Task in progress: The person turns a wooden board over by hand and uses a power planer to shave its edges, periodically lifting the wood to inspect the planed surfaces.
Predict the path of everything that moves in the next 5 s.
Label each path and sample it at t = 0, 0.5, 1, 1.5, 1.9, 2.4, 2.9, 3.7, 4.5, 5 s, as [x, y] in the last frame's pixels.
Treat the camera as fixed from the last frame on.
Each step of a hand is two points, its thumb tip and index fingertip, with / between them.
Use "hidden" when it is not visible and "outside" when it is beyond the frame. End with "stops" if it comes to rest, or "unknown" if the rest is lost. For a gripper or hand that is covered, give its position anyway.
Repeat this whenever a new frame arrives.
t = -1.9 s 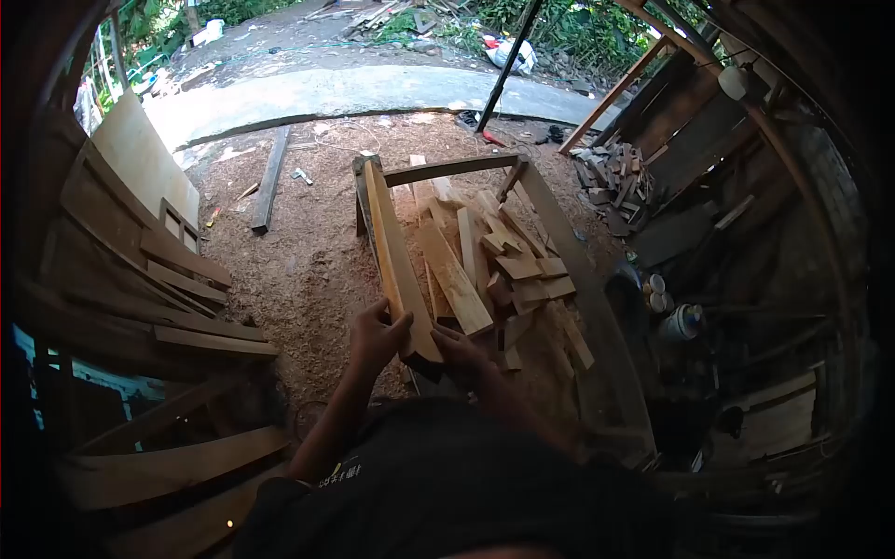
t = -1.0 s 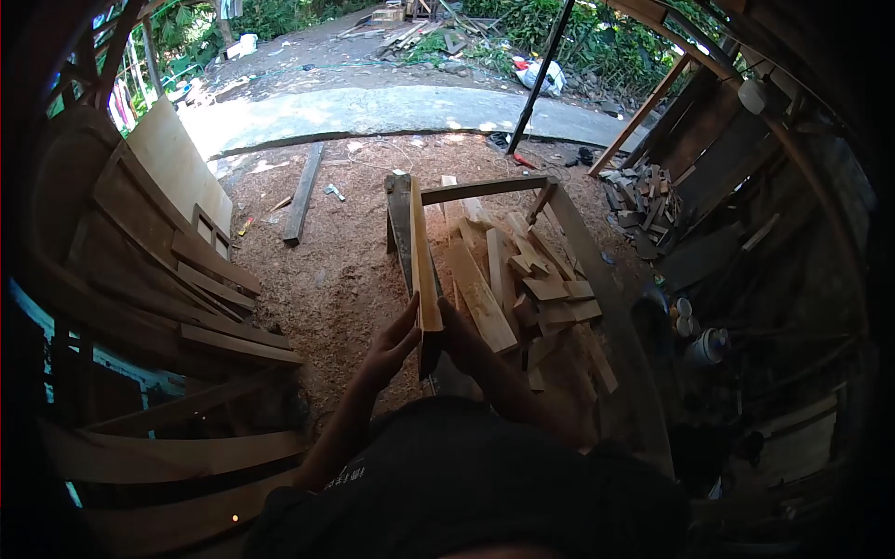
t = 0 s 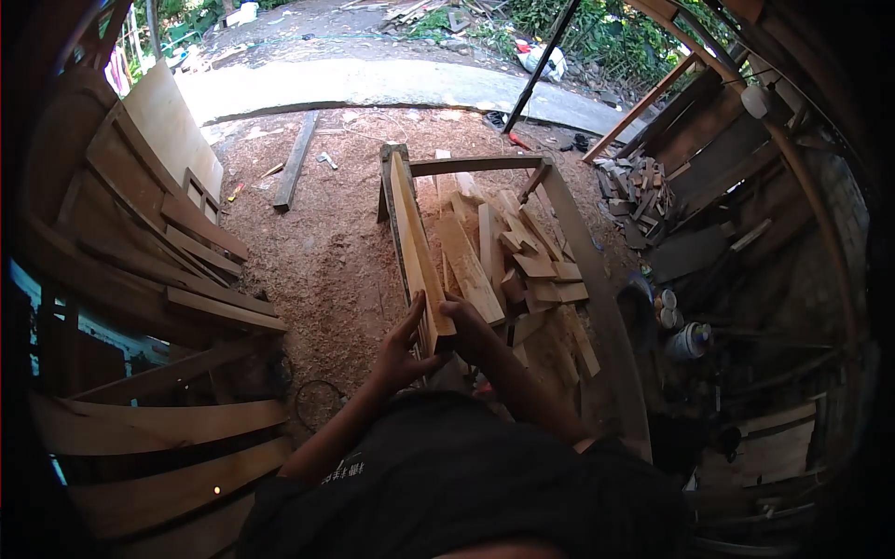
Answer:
long pale wooden board: [417, 254] [408, 218] [409, 185] [412, 157] [422, 156] [427, 154] [436, 159] [433, 196] [426, 255] [425, 294]
left hand: [446, 358]/[420, 294] [438, 300]/[412, 246] [418, 223]/[401, 183] [412, 192]/[403, 158] [427, 190]/[412, 156] [434, 185]/[417, 155] [449, 193]/[428, 161] [454, 260]/[430, 210] [452, 368]/[444, 318] [449, 378]/[438, 343]
right hand: [443, 304]/[423, 293] [434, 251]/[417, 256] [427, 226]/[419, 199] [426, 187]/[420, 167] [440, 189]/[430, 173] [448, 184]/[435, 170] [466, 187]/[445, 182] [468, 255]/[460, 230] [462, 352]/[457, 340] [451, 375]/[450, 361]

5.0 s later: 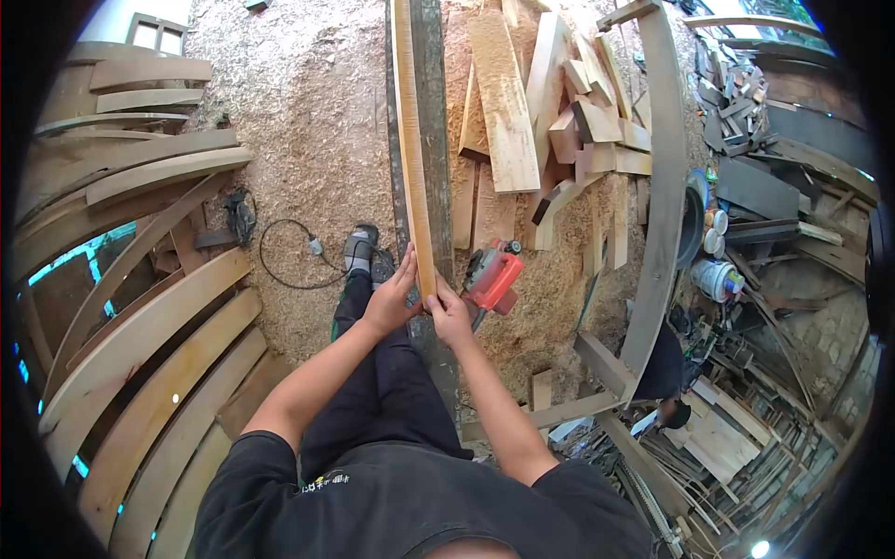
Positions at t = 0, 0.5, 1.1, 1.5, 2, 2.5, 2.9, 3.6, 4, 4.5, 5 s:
long pale wooden board: [410, 147] [429, 94] stops
red electric planer: [492, 278] [489, 282] [493, 285] [624, 272] [430, 224] [404, 156] [414, 121] outside outside outside [421, 122]
black power cord: [287, 281] [287, 281] [404, 324] [363, 281] [266, 280] [281, 187] [292, 175] [298, 64] [297, 33] [285, 59] [263, 166]
left hand: [424, 302]/[413, 248] [416, 321]/[408, 269] [368, 368]/[358, 359] [250, 354]/[240, 350] [163, 295]/[168, 316] [143, 162]/[129, 182] [165, 82]/[150, 106] outside outside outside/[140, 29] [79, 138]/[87, 169]
right hand: [428, 296]/[432, 269] [499, 286]/[518, 284] [519, 276]/[517, 286] [673, 467]/[679, 429] [415, 221]/[420, 231] [403, 113]/[390, 144] [411, 83]/[400, 109] outside outside outside [420, 30]/[401, 64]

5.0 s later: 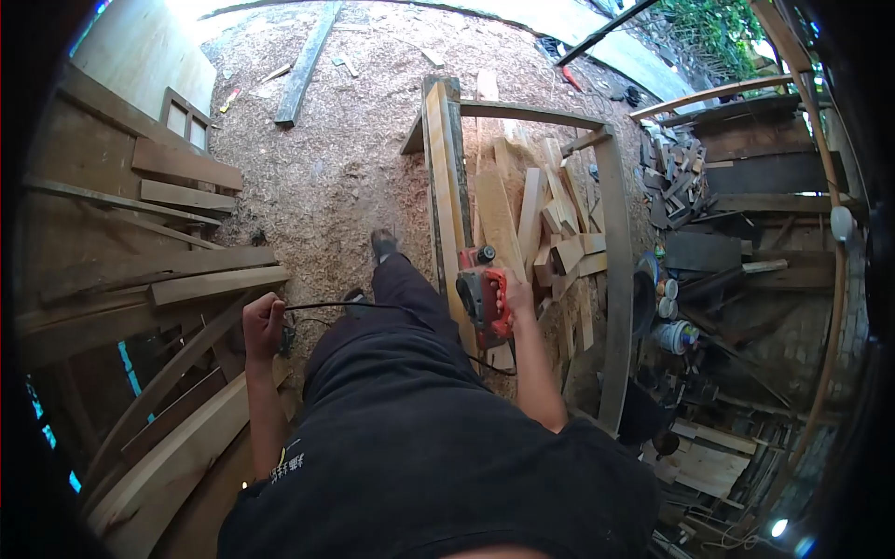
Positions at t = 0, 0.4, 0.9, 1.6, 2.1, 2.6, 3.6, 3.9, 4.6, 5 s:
red electric planer: [484, 298] [501, 368] [508, 439] [488, 446] [486, 434] [486, 416] [481, 359] [479, 335] [474, 283] [470, 244]
black power cord: [343, 303] [377, 377] [427, 469] [431, 488] [435, 473] [440, 457] [434, 371] [423, 339] [413, 281] [412, 228]
left hand: [282, 299]/[271, 317] [320, 370]/[304, 380] [385, 468]/[363, 471] [395, 495]/[375, 498] unknown
right hand: [506, 268]/[496, 286] [523, 338]/[514, 356] [520, 428]/[514, 438] [504, 442]/[495, 452] [502, 433]/[494, 442] [501, 417]/[494, 426] [497, 363]/[490, 375] [495, 340]/[489, 353] [491, 284]/[483, 299] [487, 246]/[481, 263]

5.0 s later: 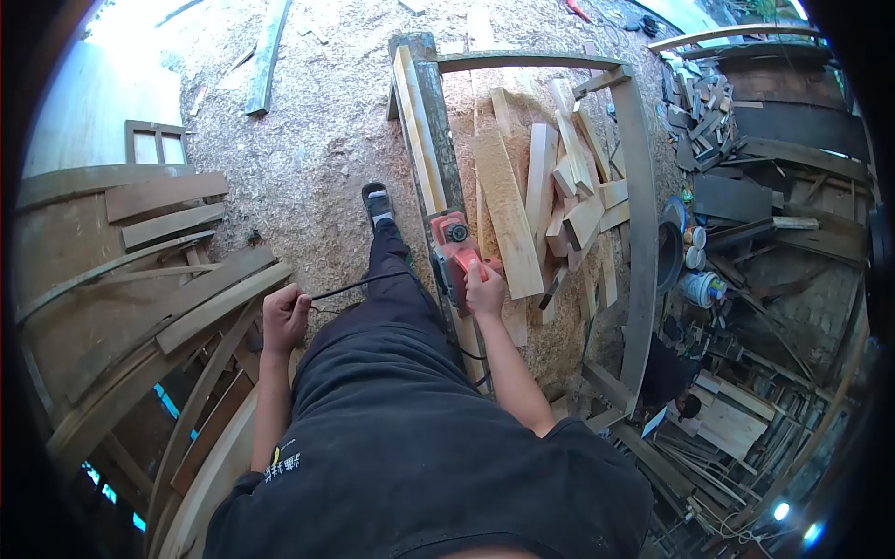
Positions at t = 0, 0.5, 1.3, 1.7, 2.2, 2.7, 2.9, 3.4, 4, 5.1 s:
red electric planer: [454, 257] [444, 196] [419, 102] [410, 67] [414, 43] [463, 219] [485, 302] [517, 387] [530, 436] [517, 422]
black power cord: [366, 281] [347, 167] [315, 64] [294, 36] [251, 97] [260, 343] [291, 427] [362, 496] [423, 510] [446, 489]
left hand: [310, 292]/[300, 308] [292, 209]/[283, 234] [267, 131]/[259, 162] [242, 130]/[239, 162] [224, 215]/[230, 242] [247, 340]/[252, 346] [265, 402]/[268, 400] [327, 461]/[324, 454] [378, 496]/[375, 493] [405, 492]/[399, 485]
right hand: [474, 260]/[469, 276] [460, 198]/[455, 212] [435, 91]/[431, 112] [423, 48]/[419, 70] [424, 8]/[419, 29] [482, 178]/[478, 198] [509, 274]/[503, 287] [544, 375]/[536, 382] [551, 426]/[549, 432] [536, 409]/[535, 414]

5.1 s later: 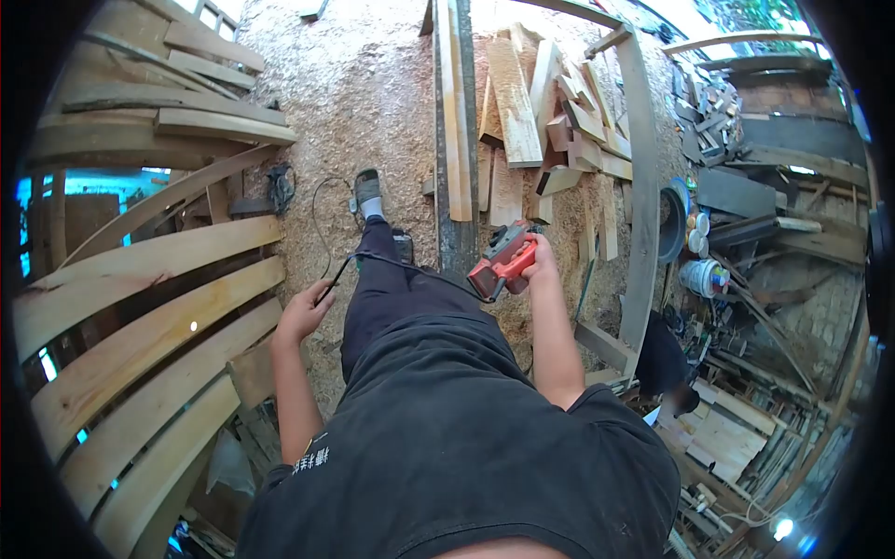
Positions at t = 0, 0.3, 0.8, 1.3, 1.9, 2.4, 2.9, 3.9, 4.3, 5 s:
long pale wooden board: [453, 105] [453, 105] [453, 105] [453, 105] [453, 105] [453, 105] [461, 111] [509, 58] outside outside
red electric planer: [505, 261] [502, 226] [529, 178] [552, 167] [583, 159] [637, 114] [607, 158] stops
black power cord: [392, 261] [393, 264] [416, 249] [429, 242] [446, 238] [453, 236] [466, 228] stops
left hand: [332, 298]/[328, 290] [344, 301]/[337, 297] [366, 288]/[355, 289] [378, 274]/[366, 272] [396, 248]/[382, 248] [409, 241]/[400, 230] [448, 218]/[458, 200] [502, 148]/[508, 121] [537, 77]/[529, 29] outside
right hand: [530, 231]/[529, 238] [520, 217]/[520, 223] [522, 198]/[521, 202] [522, 202]/[518, 207] [520, 219]/[514, 222] [531, 204]/[545, 198] [475, 221]/[475, 203] [524, 156]/[528, 136] [568, 51]/[563, 44] outside

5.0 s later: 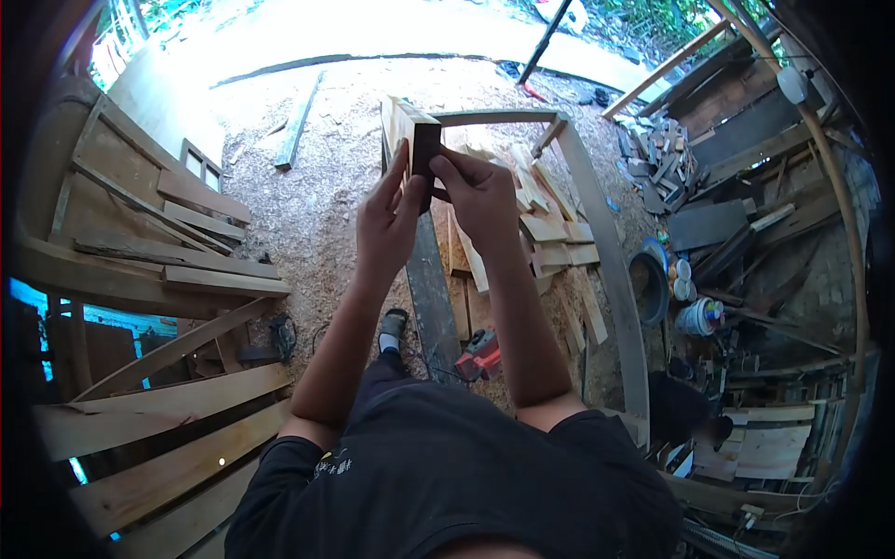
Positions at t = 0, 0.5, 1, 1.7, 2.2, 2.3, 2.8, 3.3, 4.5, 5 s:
long pale wooden board: [413, 134] [414, 125] [413, 125] [418, 117] [418, 125] [421, 131] [429, 209] [421, 240] [417, 250] [417, 250]
red electric planer: [480, 356] [480, 356] [480, 356] [480, 356] [480, 356] [480, 356] [480, 356] [480, 356] [478, 352] [506, 392]
black power cord: [439, 370] [439, 370] [439, 370] [439, 370] [439, 370] [439, 370] [439, 370] [439, 370] [435, 394] [393, 414]
left hand: [417, 180]/[402, 145] [424, 169]/[409, 133] [425, 167]/[409, 130] [426, 159]/[416, 125] [432, 171]/[418, 132] [438, 184]/[423, 142] [453, 323]/[442, 283] [445, 357]/[439, 335] [413, 412]/[406, 406] [311, 409]/[299, 407]
right hand: [436, 162]/[433, 148] [443, 147]/[440, 134] [442, 149]/[440, 134] [451, 139]/[446, 126] [451, 151]/[447, 136] [457, 164]/[453, 147] [472, 316]/[469, 297] [461, 353]/[452, 338] [497, 339]/[497, 346] [535, 349]/[534, 348]

